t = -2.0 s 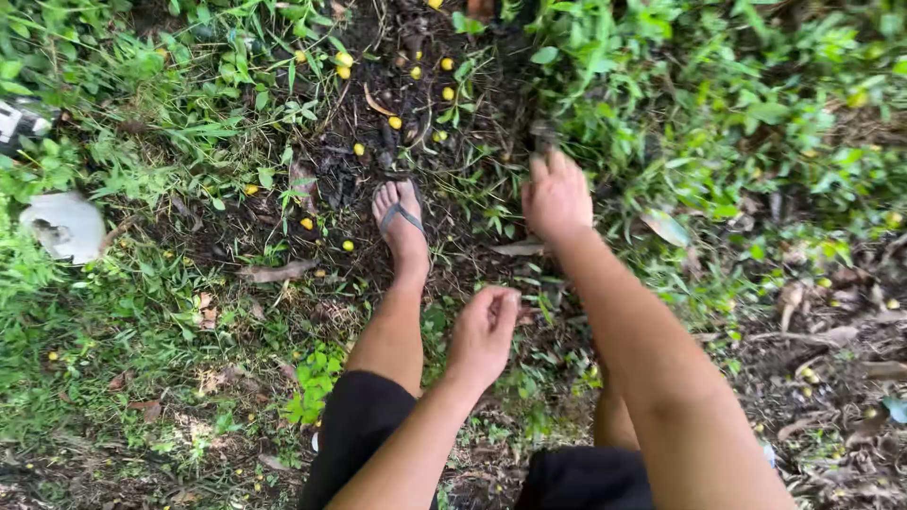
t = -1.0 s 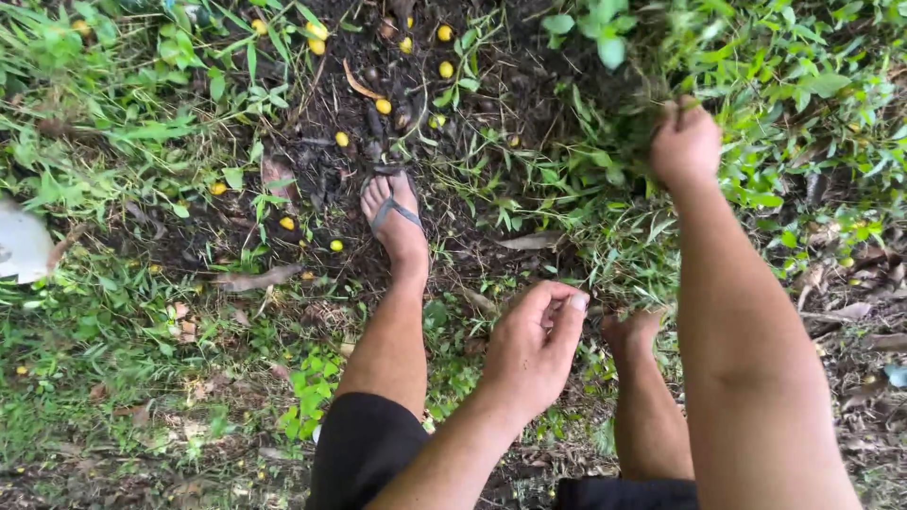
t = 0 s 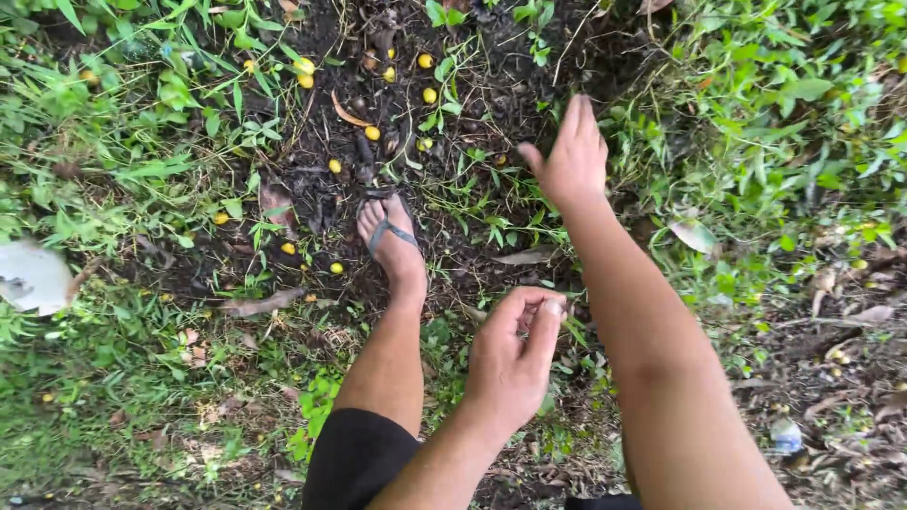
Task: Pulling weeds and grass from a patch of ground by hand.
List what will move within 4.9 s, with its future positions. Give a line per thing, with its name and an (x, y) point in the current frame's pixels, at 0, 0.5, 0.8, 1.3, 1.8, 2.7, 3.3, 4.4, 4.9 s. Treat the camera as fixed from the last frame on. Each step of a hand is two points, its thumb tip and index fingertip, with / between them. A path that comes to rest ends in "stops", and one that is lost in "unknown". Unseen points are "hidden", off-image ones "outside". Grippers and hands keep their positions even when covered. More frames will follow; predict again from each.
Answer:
tuft of grass with a dry leaf: (595, 177) (572, 160) (606, 222) (643, 281) (601, 235) stops
small weed sprig: hidden hidden hidden hidden hidden hidden (436, 266) (413, 208) (452, 294)
left hand: (393, 197)/(382, 199) (384, 197)/(371, 197) (394, 204)/(393, 205) (577, 305)/(578, 300) (546, 394)/(543, 387) outside (483, 473)/(481, 457) (392, 169)/(393, 174) (455, 270)/(456, 278)
right hand: (522, 148)/(581, 94) (568, 146)/(574, 131) (631, 217)/(636, 205) (689, 277)/(698, 281) (720, 365)/(711, 334) outside outside (637, 264)/(604, 251) (636, 278)/(609, 265)

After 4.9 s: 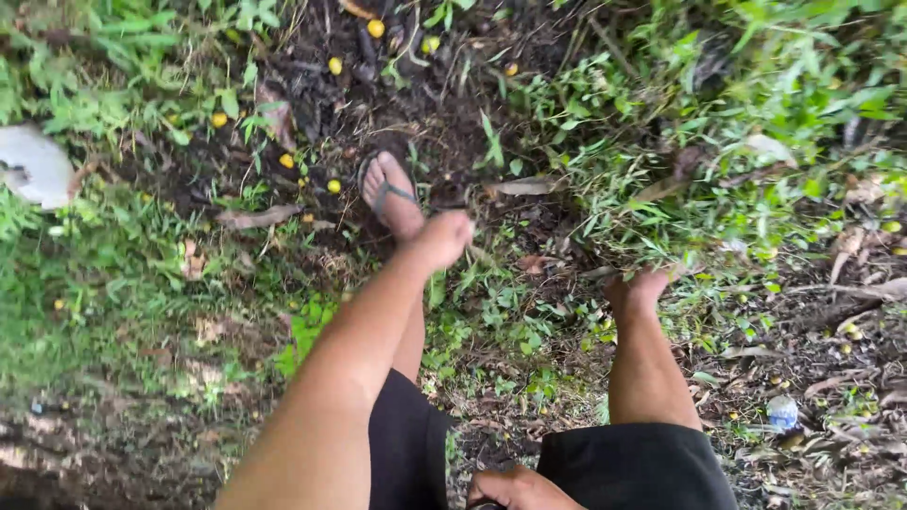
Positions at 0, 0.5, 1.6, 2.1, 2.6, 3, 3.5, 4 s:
clump of grassy weeds: hidden (647, 169) (648, 92) (651, 162) (669, 114) (748, 120) (784, 220) hidden
left hand: (466, 230)/(466, 239) (535, 291)/(549, 291) (477, 232)/(475, 226) (561, 291)/(555, 283) (548, 286)/(536, 279) (570, 265)/(557, 266) (577, 289)/(561, 285) (381, 145)/(389, 158)
right hand: (680, 259)/(647, 238) (630, 371)/(607, 332) (594, 99)/(600, 98) (619, 224)/(637, 190) (612, 138)/(614, 130) (751, 120)/(756, 123) (767, 232)/(850, 173) (623, 25)/outside

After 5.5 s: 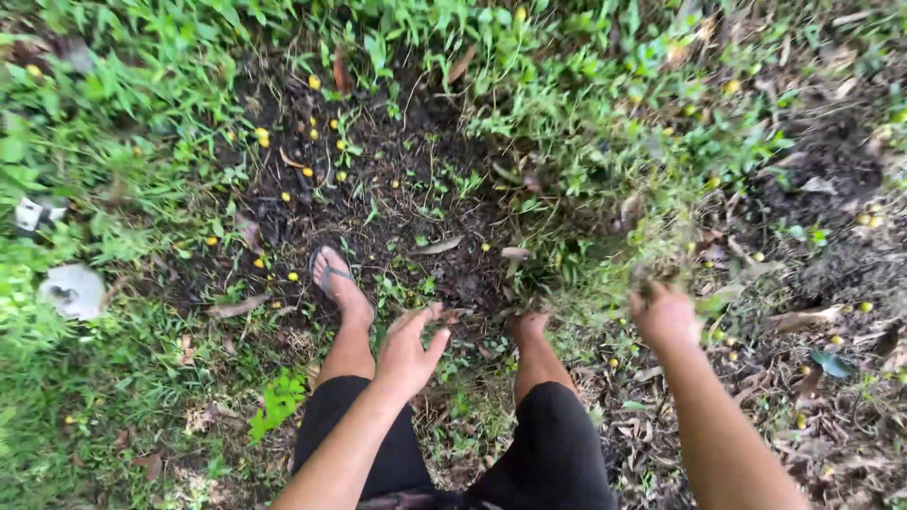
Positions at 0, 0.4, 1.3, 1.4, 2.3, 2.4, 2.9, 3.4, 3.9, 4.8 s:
clump of grassy weeds: (655, 255) (631, 255) hidden hidden hidden hidden hidden hidden hidden hidden
clump of leafy weeds: hidden hidden hidden hidden (534, 141) (534, 141) (522, 89) (531, 91) (589, 127) (596, 207)
left hand: (443, 326)/(434, 316) (489, 372)/(487, 362) (293, 311)/(299, 307) (309, 303)/(316, 302) (426, 228)/(432, 228) (422, 224)/(425, 227) (426, 238)/(428, 239) (429, 232)/(430, 231) (441, 231)/(441, 230) (442, 225)/(441, 228)
right hand: (625, 293)/(646, 280) (582, 321)/(590, 316) (427, 311)/(427, 317) (435, 295)/(443, 296) (473, 172)/(485, 188) (469, 149)/(508, 162) (530, 90)/(524, 85) (560, 96)/(536, 96) (597, 126)/(588, 127) (507, 169)/(511, 169)

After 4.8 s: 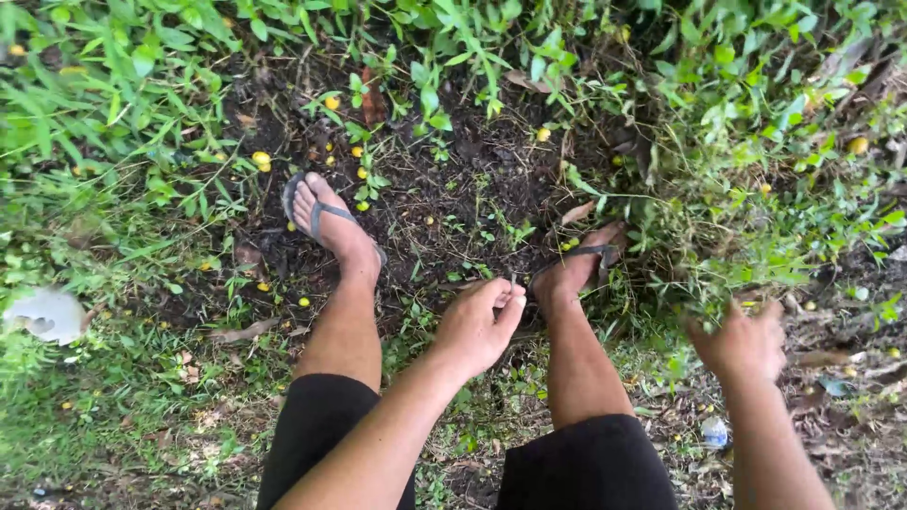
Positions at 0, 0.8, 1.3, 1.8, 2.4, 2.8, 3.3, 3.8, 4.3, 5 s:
bunch of broad-leaved weeds: hidden outside (598, 0) (602, 8) (548, 243) (721, 304) hidden hidden hidden hidden
clump of grassy weeds: hidden hidden hidden hidden hidden hidden (692, 141) (647, 127) (687, 260) hidden
left hand: (522, 298)/(516, 297) (329, 190)/(330, 191) (330, 192)/(323, 192) (332, 194)/(331, 193) (515, 300)/(510, 291) (535, 310)/(526, 306) (522, 310)/(515, 305) (496, 300)/(491, 291) (519, 309)/(512, 304) (491, 330)/(492, 324)
right hand: (591, 205)/(589, 199) (552, 42)/outside (560, 32)/(603, 20) (588, 24)/(613, 31) (557, 282)/(566, 261) (594, 286)/(616, 271) (648, 222)/(694, 197) (618, 110)/(639, 94) (707, 286)/(729, 296) (675, 318)/(687, 302)

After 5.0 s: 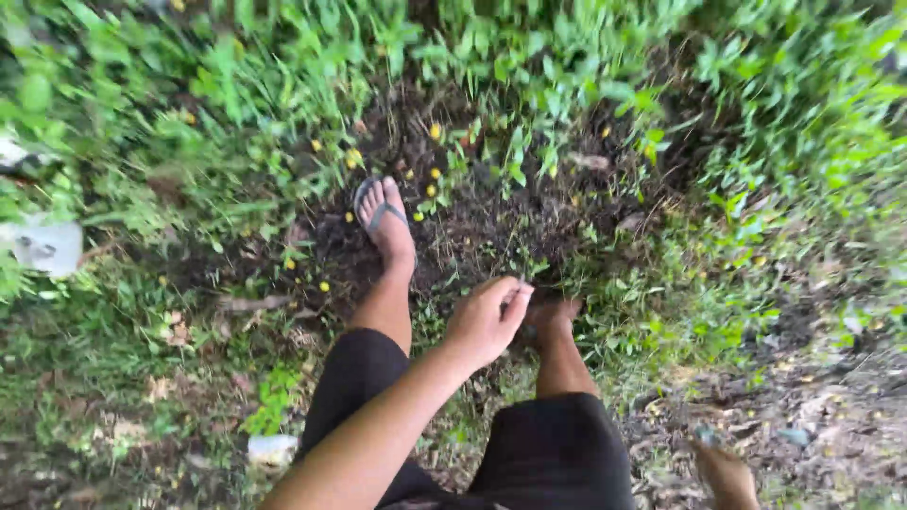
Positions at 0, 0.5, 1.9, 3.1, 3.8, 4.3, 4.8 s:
bunch of long leafy weeds: hidden (567, 72) (595, 30) (521, 92) (500, 74) (483, 85) (465, 118)
left hand: (524, 293)/(521, 292) (421, 345)/(418, 334) (535, 218)/(533, 217) (506, 184)/(505, 182) (493, 182)/(492, 176) (478, 185)/(476, 176) (492, 190)/(488, 182)
right hand: (641, 319)/(647, 312) (664, 300)/(659, 300) (596, 62)/(627, 57) (501, 221)/(509, 206) (526, 92)/(571, 60) (514, 93)/(521, 82) (488, 193)/(486, 167)

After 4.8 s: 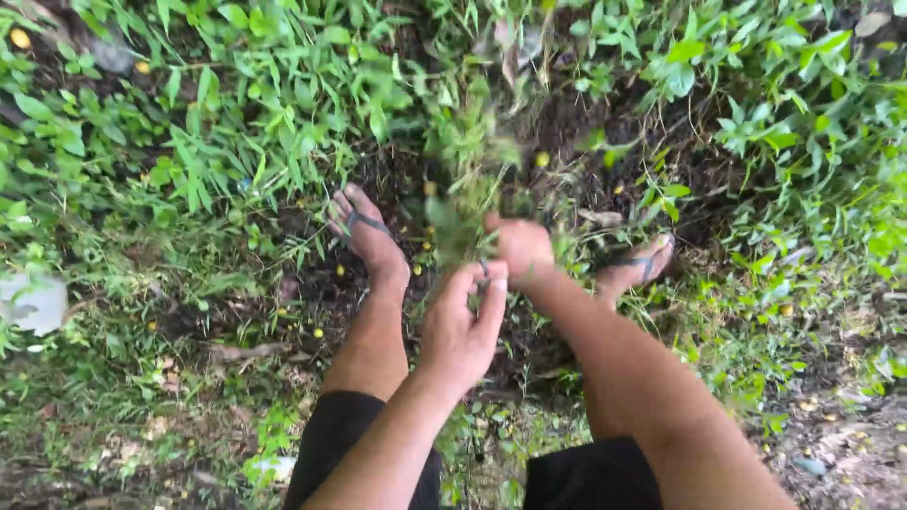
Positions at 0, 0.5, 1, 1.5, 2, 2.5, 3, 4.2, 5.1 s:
bunch of long leafy weeds: (475, 191) (624, 331) (744, 341) hidden hidden hidden hidden hidden hidden
small handful of weeds: hidden hidden hidden hidden (483, 121) (483, 106) (509, 124) (442, 172) (509, 209)
left hand: (503, 286)/(499, 274) (520, 294)/(517, 283) (524, 302)/(521, 291) (517, 317)/(515, 307) (506, 315)/(502, 302) (449, 281)/(450, 275) (452, 286)/(454, 278) (429, 282)/(433, 275) (454, 280)/(455, 270)
right hand: (496, 256)/(495, 227) (665, 359)/(667, 316) (661, 248)/(662, 244) (596, 174)/(605, 181) (505, 220)/(530, 214) (491, 83)/(510, 91) (518, 111)/(517, 124) (452, 181)/(445, 168) (530, 200)/(541, 207)

